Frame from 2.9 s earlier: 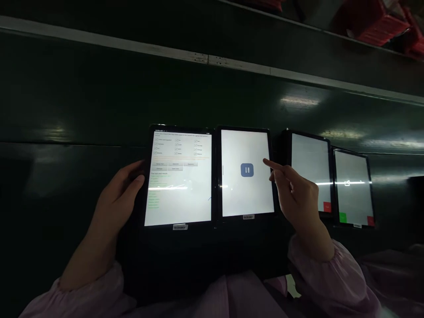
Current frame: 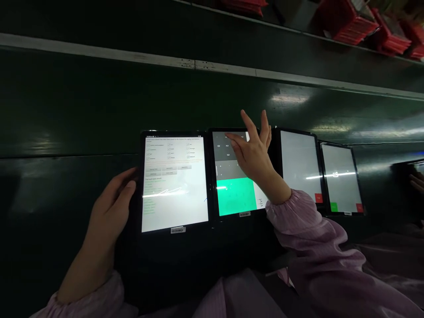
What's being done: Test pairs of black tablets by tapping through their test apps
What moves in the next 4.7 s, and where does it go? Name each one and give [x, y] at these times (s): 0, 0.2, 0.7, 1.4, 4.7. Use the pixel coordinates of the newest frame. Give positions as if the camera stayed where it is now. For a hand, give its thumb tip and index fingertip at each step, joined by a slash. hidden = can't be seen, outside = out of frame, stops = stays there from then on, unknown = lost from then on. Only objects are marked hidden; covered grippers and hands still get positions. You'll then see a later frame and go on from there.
black tablet with pink wallpaper: [175, 183] [174, 182] [173, 183] [174, 180] [178, 204]
left hand: [132, 180]/[135, 169] [133, 180]/[134, 169] [132, 179]/[135, 169] [167, 221]/[132, 172] unknown
right hand: [232, 139]/[222, 137] [241, 152]/[229, 151] [245, 208]/[233, 209] [264, 206]/[244, 202] [185, 284]/[183, 255]

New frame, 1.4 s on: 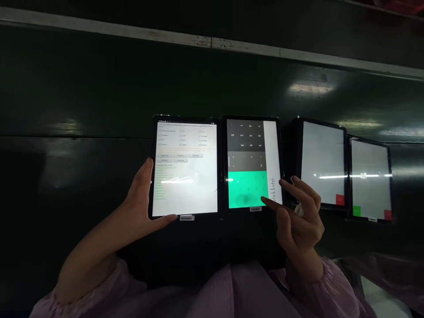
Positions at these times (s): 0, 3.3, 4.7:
black tablet with pink wallpaper: [185, 169] [189, 194] [185, 167]
right hand: [280, 205]/[258, 199] [194, 274]/[192, 245] [211, 170]/[198, 164]

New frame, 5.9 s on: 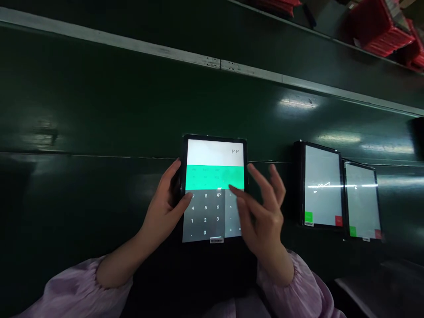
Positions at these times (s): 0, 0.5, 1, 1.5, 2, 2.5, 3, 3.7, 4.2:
left hand: [193, 186]/[181, 161] [185, 186]/[179, 163] [184, 186]/[179, 165] [186, 186]/[181, 163] [184, 186]/[180, 162] [186, 189]/[182, 163] [196, 197]/[181, 162] [188, 192]/[180, 162] [186, 192]/[181, 165]
right hand: [235, 196]/[223, 187] [240, 187]/[230, 177] [249, 186]/[236, 179] [240, 186]/[228, 178] [254, 175]/[240, 165] [251, 178]/[236, 169] [245, 172]/[233, 163] [251, 170]/[236, 162] [248, 169]/[238, 155]

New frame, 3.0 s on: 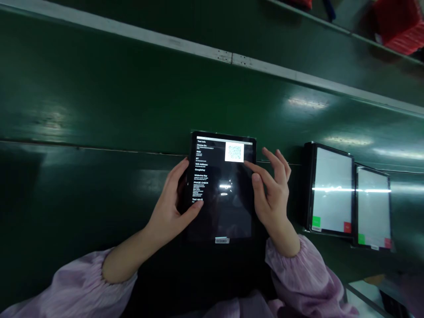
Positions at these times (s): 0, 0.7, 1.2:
left hand: [203, 196]/[189, 159] [195, 190]/[188, 159] [193, 191]/[189, 163]
right hand: [255, 173]/[242, 163] [261, 171]/[245, 162] [258, 170]/[248, 154]

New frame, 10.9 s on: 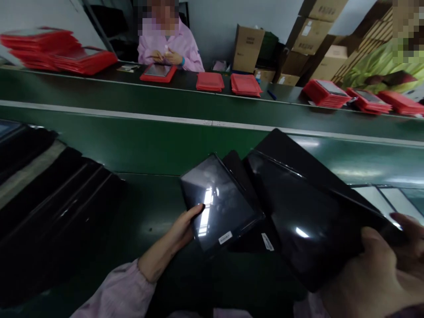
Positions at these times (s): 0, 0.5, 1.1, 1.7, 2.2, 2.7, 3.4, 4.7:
black tablet with blue wallpaper: [217, 205] [239, 210] [230, 210] [201, 206] [201, 206] [193, 210] [195, 208] [198, 198]
black tablet with autumn wallpaper: hidden [299, 230] [298, 226] [306, 270] [252, 227] [261, 221] [261, 220] [246, 204]
left hand: [204, 207]/[206, 205] [237, 212]/[226, 202] [226, 210]/[212, 189] [265, 270]/[259, 222] [241, 204]/[239, 202] [221, 180]/[219, 170] [222, 178]/[220, 174] [179, 191]/[178, 174]

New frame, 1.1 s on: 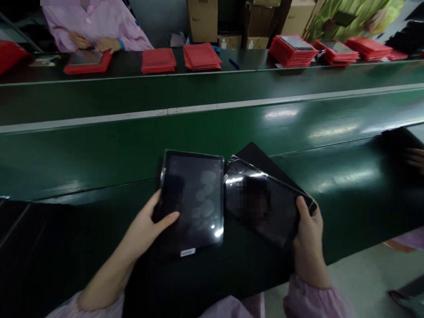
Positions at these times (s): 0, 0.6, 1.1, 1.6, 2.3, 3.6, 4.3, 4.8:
black tablet with blue wallpaper: [192, 203] [147, 211] [147, 211] [157, 212] [156, 211] [162, 197] stops
black tablet with autumn wallpaper: [266, 201] [251, 258] [215, 217] [231, 204] [231, 204] [210, 192] stops
left hand: [183, 206]/[170, 186] [213, 266]/[215, 211] [197, 196]/[200, 192] [185, 172]/[183, 161] [185, 170]/[184, 166] [134, 197]/[131, 178] [122, 196]/[118, 184] [131, 202]/[129, 191]
right hand: [295, 193]/[300, 193] [227, 207]/[212, 165] [225, 208]/[228, 198] [243, 192]/[250, 179] [240, 176]/[245, 167] [232, 181]/[233, 177] [222, 203]/[222, 207] [225, 230]/[221, 243]

